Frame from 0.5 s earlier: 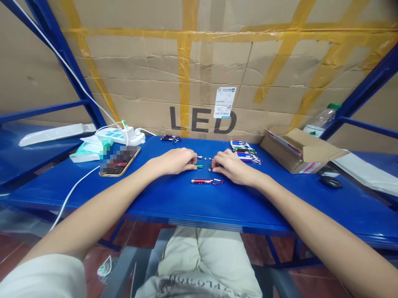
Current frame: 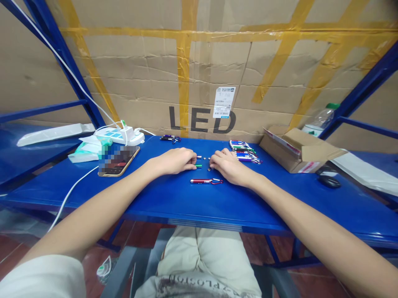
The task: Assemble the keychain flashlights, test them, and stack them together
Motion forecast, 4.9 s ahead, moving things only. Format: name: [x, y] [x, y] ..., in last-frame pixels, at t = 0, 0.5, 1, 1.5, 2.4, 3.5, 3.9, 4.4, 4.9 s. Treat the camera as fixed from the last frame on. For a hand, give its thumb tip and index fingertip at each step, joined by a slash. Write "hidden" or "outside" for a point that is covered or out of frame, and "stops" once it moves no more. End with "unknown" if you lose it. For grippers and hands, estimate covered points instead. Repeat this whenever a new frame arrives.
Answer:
green flashlight body: [198, 166] [198, 166] [198, 167] [197, 166] [198, 163] [204, 160] stops
silver button battery: [209, 169] [209, 169] [209, 169] [209, 169] [210, 169] [209, 160] hidden hidden hidden
left hand: [195, 167]/[192, 166] [195, 167]/[193, 166] [195, 168]/[193, 166] [195, 167]/[193, 166] [195, 164]/[194, 162] [207, 166]/[204, 161] stops
right hand: [211, 163]/[213, 168] [215, 165]/[216, 166] [214, 166]/[215, 168] [212, 163]/[213, 167] [211, 170]/[208, 168] [211, 160]/[209, 154] [212, 159]/[211, 152] [211, 160]/[209, 153] [211, 160]/[208, 155]

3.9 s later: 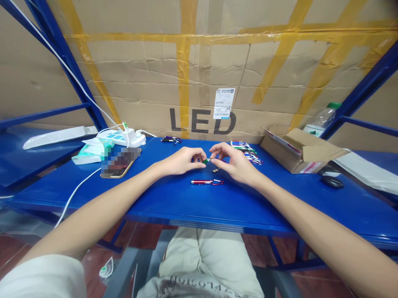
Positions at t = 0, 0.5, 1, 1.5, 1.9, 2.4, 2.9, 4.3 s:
silver button battery: [214, 171] [214, 171] [214, 171] [214, 171] [214, 170] [214, 170] [213, 170] [210, 161]
left hand: [207, 167]/[205, 162] [208, 168]/[206, 163] [207, 168]/[206, 164] [206, 167]/[207, 162] [206, 162]/[207, 154] [207, 164]/[205, 157] [203, 165]/[206, 162] [204, 168]/[208, 164]
right hand: [213, 160]/[211, 153] [211, 161]/[209, 154] [211, 161]/[208, 156] [215, 155]/[212, 153] [213, 169]/[212, 169] [213, 171]/[215, 172] [213, 170]/[212, 173] [215, 163]/[216, 159]

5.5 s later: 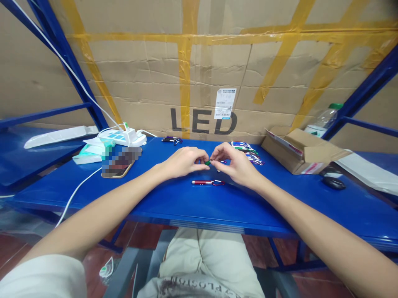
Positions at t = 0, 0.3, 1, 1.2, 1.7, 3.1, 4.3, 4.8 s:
silver button battery: [218, 171] [218, 171] [218, 170] [219, 171] [218, 171] [211, 162] hidden hidden
left hand: [207, 168]/[206, 163] [208, 168]/[206, 162] [204, 159]/[208, 158] [203, 160]/[207, 158] [204, 165]/[206, 162] [209, 168]/[210, 167] stops
right hand: [213, 162]/[214, 158] [212, 162]/[212, 156] [221, 168]/[212, 168] [221, 170]/[214, 169] [218, 171]/[213, 170] [214, 163]/[208, 156] [223, 168]/[220, 171] [215, 161]/[213, 153]

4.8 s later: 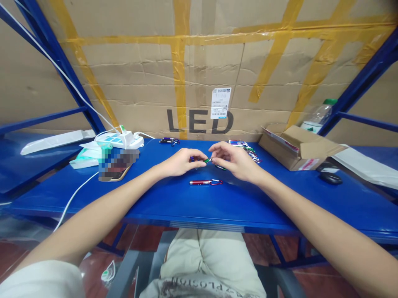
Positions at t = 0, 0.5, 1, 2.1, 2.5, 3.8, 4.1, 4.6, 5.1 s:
left hand: [207, 165]/[208, 162] [207, 165]/[208, 163] [208, 164]/[207, 163] [207, 160]/[208, 159] stops
right hand: [212, 160]/[209, 153] [214, 160]/[209, 155] [211, 160]/[215, 158] [208, 158]/[214, 159] [208, 156]/[215, 160] [218, 163]/[221, 162] [219, 166]/[223, 169] [220, 163]/[220, 165] [216, 163]/[217, 171]

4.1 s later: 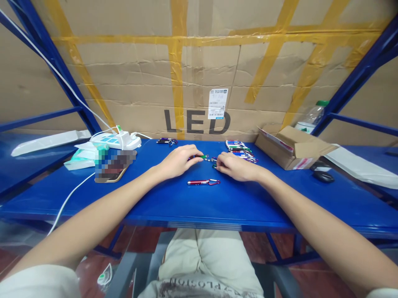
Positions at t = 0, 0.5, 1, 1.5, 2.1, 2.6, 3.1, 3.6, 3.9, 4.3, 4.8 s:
green end cap with carabiner: [215, 167] [214, 164] [212, 167] [211, 168] [212, 168] [210, 160] [210, 163] [209, 161] [209, 157] hidden hidden
right hand: [216, 166]/[220, 169] [217, 163]/[218, 164] [214, 163]/[214, 171] [212, 168]/[208, 170] [215, 166]/[218, 169] [212, 161]/[214, 158] [213, 161]/[211, 165] [207, 161]/[211, 159] [207, 164]/[208, 164] [208, 166]/[207, 165] [209, 165]/[212, 170]

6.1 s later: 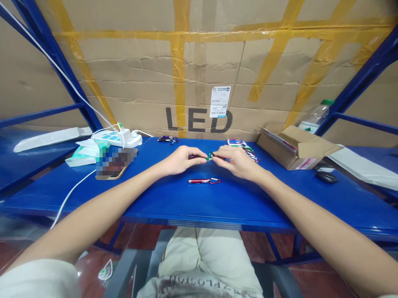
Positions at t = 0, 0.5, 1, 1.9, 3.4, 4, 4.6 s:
green flashlight body: [207, 157] [207, 158] [206, 157] [203, 174] [198, 174] stops
green end cap with carabiner: [211, 156] [212, 156] [212, 158] [212, 174] stops
left hand: [207, 161]/[209, 160] [207, 161]/[209, 160] [204, 158]/[206, 158] [203, 175]/[200, 174] [196, 163]/[197, 162] stops
right hand: [212, 159]/[216, 166] [213, 160]/[216, 167] [212, 164]/[218, 168] [213, 171]/[227, 174] [212, 164]/[214, 167] [213, 160]/[210, 161] [213, 162]/[208, 163]

